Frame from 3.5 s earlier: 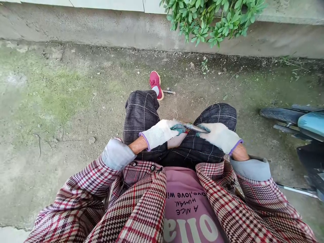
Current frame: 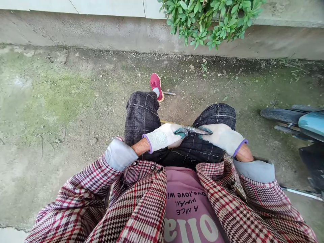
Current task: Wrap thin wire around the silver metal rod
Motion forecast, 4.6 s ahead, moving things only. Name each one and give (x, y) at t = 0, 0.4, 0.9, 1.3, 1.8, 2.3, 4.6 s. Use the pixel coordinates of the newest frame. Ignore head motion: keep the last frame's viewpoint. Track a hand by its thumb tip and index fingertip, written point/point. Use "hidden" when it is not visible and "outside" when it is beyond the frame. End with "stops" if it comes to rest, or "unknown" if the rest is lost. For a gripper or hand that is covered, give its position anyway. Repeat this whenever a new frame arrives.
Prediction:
wire-wrapped rod: (192, 130) (194, 126) (182, 144) (194, 124) (203, 112) (205, 111) hidden
left hand: (183, 135)/(183, 138) (182, 135)/(182, 139) (178, 137)/(176, 137) (179, 129)/(182, 129) (181, 127)/(186, 126) (180, 129)/(183, 131) (192, 146)/(198, 147)

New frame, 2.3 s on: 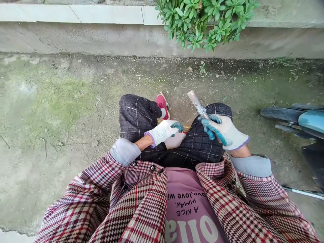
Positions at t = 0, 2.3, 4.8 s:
wire-wrapped rod: (201, 111) hidden (197, 123)
left hand: (178, 129)/(181, 131) (189, 145)/(195, 146) (183, 140)/(182, 143)

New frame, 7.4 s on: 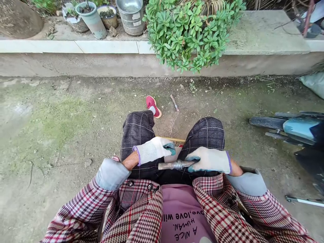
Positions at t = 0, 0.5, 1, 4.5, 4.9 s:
wire-wrapped rod: hidden (187, 144) (185, 147) (183, 154) (189, 141)

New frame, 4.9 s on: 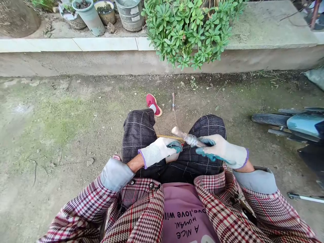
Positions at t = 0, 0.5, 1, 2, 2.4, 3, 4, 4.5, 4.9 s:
wire-wrapped rod: (191, 140) (185, 150) (185, 158) (196, 133) (196, 133) (195, 133) (202, 133) (207, 175) (196, 145)
right hand: (195, 151)/(197, 151) (197, 154)/(198, 155) (193, 168)/(192, 165) (198, 144)/(194, 146) unknown

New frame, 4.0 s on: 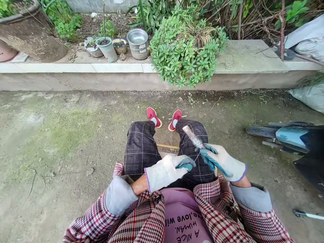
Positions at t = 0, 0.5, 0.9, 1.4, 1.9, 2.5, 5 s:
wire-wrapped rod: (196, 142) (200, 176) (192, 152) (190, 137) (183, 162) (186, 143) (183, 157)
left hand: (189, 167)/(193, 166) (185, 162)/(184, 166) (185, 166)/(182, 172) (189, 158)/(192, 161) (178, 152)/(178, 154) (179, 151)/(180, 154) unknown
right hand: (199, 152)/(205, 157) (204, 185)/(200, 182) (197, 160)/(198, 162) (197, 143)/(195, 141) (190, 164)/(191, 168) (191, 147)/(193, 152) (187, 160)/(188, 161)

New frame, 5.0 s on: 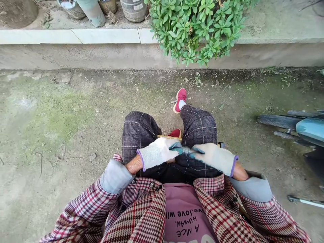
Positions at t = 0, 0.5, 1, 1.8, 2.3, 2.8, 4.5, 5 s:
wire-wrapped rod: (186, 151) (198, 141) (186, 151) (182, 161) (196, 138) (185, 154) (183, 179) (196, 141)
right hand: (190, 155)/(191, 155) (201, 149)/(201, 154) (193, 154)/(195, 157) (191, 163)/(195, 165) (199, 145)/(200, 150) (192, 157)/(195, 159) (194, 181)/(192, 176) (200, 149)/(202, 152)

